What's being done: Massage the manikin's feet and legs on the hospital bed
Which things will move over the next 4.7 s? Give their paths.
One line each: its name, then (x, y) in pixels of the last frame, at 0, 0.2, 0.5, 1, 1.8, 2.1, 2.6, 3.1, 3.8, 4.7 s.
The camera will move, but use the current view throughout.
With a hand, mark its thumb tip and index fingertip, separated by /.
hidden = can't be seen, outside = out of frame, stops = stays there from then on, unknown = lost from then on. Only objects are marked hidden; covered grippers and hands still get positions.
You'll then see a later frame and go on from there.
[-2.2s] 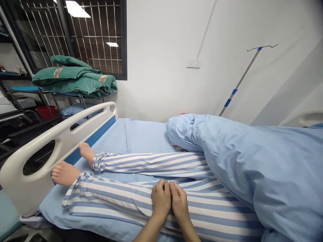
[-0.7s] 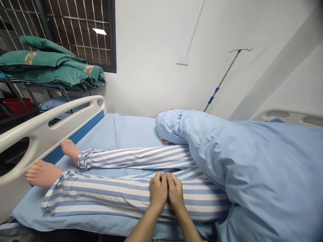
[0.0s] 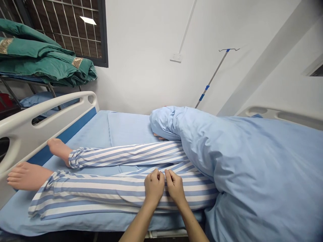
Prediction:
left hand: (159, 172)/(161, 179) (161, 173)/(162, 180) (167, 167)/(167, 177) (169, 170)/(171, 177) (171, 173)/(172, 181) (177, 168)/(177, 178) (177, 172)/(178, 179) (178, 173)/(179, 181) (185, 172)/(186, 179) (163, 172)/(163, 180)
right hand: (166, 171)/(169, 181) (166, 172)/(168, 181) (172, 170)/(171, 179) (174, 168)/(175, 178) (176, 170)/(177, 180) (181, 170)/(179, 178) (181, 169)/(182, 179) (183, 170)/(184, 179) (190, 169)/(190, 178) (197, 169)/(198, 178)

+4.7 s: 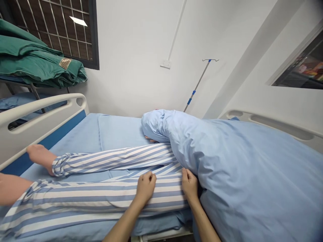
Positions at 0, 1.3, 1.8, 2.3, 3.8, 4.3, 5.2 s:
left hand: (152, 174)/(152, 183) (69, 175)/(72, 175) (66, 179)/(71, 174) (63, 169)/(62, 176) (70, 170)/(72, 177) (74, 174)/(77, 177) (74, 174)/(77, 179)
right hand: (184, 169)/(184, 178) (78, 174)/(76, 186) (67, 173)/(64, 182) (65, 172)/(62, 181) (74, 171)/(69, 180) (73, 171)/(69, 181) (73, 175)/(71, 185)

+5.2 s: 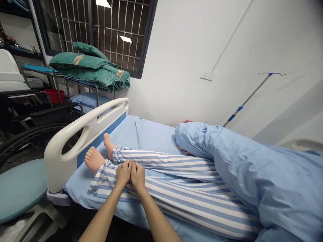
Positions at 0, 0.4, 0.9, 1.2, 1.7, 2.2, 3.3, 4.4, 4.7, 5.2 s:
left hand: (131, 162)/(131, 167) (130, 160)/(131, 166) (134, 162)/(136, 167) (134, 163)/(134, 165) (135, 162)/(135, 166) (138, 155)/(140, 165) (141, 164)/(141, 170) (148, 165)/(148, 170) (148, 166)/(149, 171) (150, 167)/(151, 173)
right hand: (133, 162)/(131, 170) (135, 162)/(132, 170) (137, 161)/(135, 169) (137, 161)/(135, 169) (138, 162)/(136, 171) (143, 162)/(141, 170) (147, 164)/(147, 173) (152, 163)/(150, 172) (156, 164)/(156, 173) (159, 169)/(159, 178)

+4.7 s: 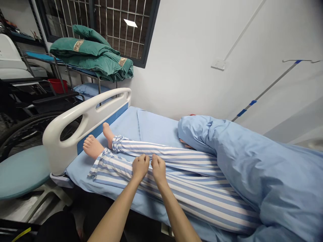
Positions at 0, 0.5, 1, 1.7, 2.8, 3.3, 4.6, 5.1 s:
left hand: (147, 156)/(147, 161) (148, 158)/(149, 164) (159, 160)/(159, 167) (159, 163)/(160, 169) (162, 160)/(163, 167) (163, 161)/(164, 168) (180, 170)/(180, 178) (182, 172)/(182, 180)
right hand: (154, 154)/(154, 164) (157, 160)/(157, 168) (162, 160)/(159, 166) (165, 161)/(166, 170) (168, 163)/(163, 169) (178, 161)/(178, 171) (185, 165)/(184, 174) (191, 174)/(190, 183)

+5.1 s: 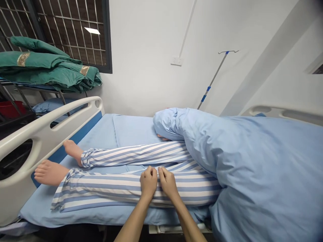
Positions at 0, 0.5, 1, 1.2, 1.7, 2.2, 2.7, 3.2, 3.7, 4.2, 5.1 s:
left hand: (154, 168)/(155, 175) (161, 165)/(161, 173) (163, 169)/(164, 176) (162, 169)/(163, 175) (162, 169)/(163, 177) (164, 166)/(164, 174) (170, 166)/(172, 173) (170, 166)/(172, 173) (174, 165)/(175, 172) (179, 165)/(181, 171) (180, 166)/(182, 172)
right hand: (159, 167)/(160, 176) (165, 166)/(163, 175) (166, 166)/(168, 175) (165, 165)/(167, 174) (167, 167)/(169, 175) (170, 166)/(171, 175) (175, 165)/(173, 173) (177, 163)/(180, 172) (179, 163)/(180, 172) (185, 162)/(184, 171) (188, 163)/(190, 173)

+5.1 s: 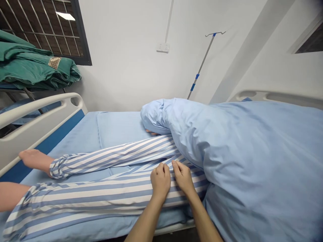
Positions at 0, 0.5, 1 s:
left hand: (165, 166)/(167, 172) (172, 156)/(175, 167) (175, 164)/(175, 166)
right hand: (172, 163)/(176, 173) (180, 161)/(182, 171) (179, 163)/(178, 170)

